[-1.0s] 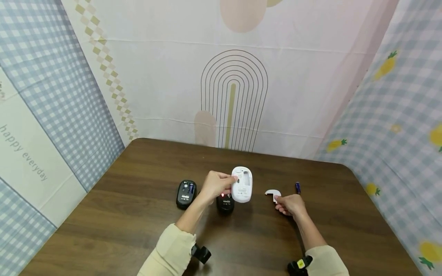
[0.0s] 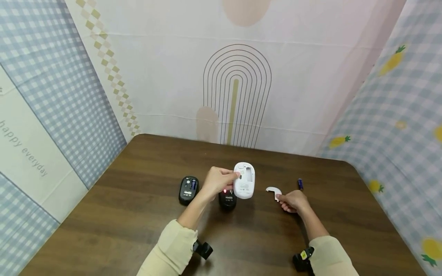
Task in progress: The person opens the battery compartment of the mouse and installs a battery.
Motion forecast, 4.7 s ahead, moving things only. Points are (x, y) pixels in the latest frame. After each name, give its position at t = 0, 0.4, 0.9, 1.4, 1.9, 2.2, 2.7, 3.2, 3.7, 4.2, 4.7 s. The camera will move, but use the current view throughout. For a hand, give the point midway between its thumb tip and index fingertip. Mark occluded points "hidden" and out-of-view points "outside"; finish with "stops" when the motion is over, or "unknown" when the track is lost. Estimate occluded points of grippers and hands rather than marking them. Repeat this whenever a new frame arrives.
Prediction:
blue AA battery: (300, 184) (300, 184) (300, 184) (300, 184) (301, 185) (301, 185) (301, 185) (297, 184) (290, 182) (284, 180) (279, 179)
right hand: (278, 200) (279, 200) (292, 185) (303, 184) (303, 185) (303, 185) (303, 185) (299, 184) (291, 182) (284, 180) (280, 178)

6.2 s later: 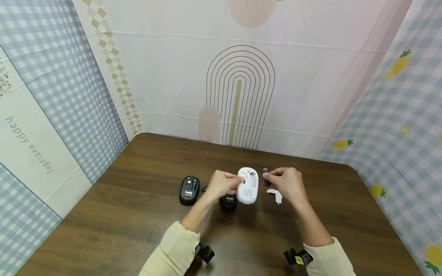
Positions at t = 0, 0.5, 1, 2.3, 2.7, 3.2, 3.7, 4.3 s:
blue AA battery: (267, 177) (260, 176) (256, 174) (254, 178) stops
right hand: (267, 176) (261, 175) (258, 172) (256, 178) (256, 180) (256, 180) (257, 178) (256, 169)

